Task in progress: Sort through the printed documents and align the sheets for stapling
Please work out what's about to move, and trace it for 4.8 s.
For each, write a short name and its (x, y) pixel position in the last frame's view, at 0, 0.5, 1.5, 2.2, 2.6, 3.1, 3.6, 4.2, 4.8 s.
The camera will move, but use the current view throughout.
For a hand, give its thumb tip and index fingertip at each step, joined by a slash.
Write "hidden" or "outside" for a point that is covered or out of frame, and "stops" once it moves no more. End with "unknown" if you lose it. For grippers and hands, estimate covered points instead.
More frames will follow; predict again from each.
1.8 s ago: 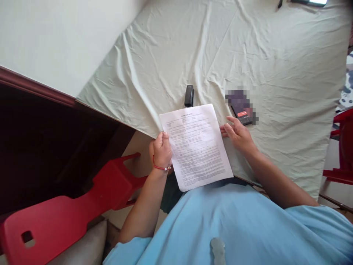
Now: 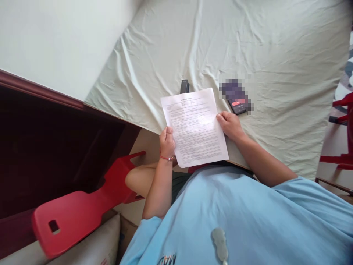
right hand: (217, 114)/(220, 122) (215, 117)/(217, 123) (216, 121)/(212, 114) (215, 120)/(211, 112) (215, 121)/(210, 114) (213, 120)/(210, 113) (214, 120)/(210, 120) stops

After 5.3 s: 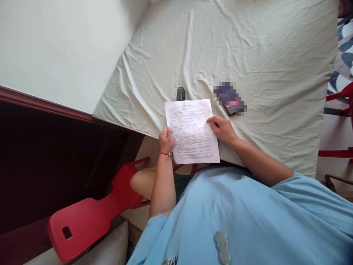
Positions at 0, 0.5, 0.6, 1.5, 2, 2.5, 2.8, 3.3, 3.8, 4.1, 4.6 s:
right hand: (210, 123)/(207, 123) (210, 123)/(206, 124) (210, 123)/(206, 124) (210, 123)/(206, 124) (210, 123)/(207, 123) (210, 120)/(211, 116) (210, 120)/(213, 125) (210, 120)/(214, 125) (210, 120)/(212, 123) (211, 119)/(215, 124) (211, 119)/(215, 124)

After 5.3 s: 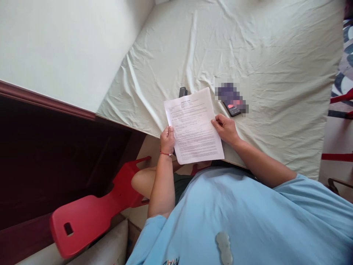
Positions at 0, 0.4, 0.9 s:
stack of printed white documents: (194, 127) (197, 133) (196, 138)
left hand: (172, 126)/(174, 134) (180, 140)/(180, 145) (180, 147)/(178, 153)

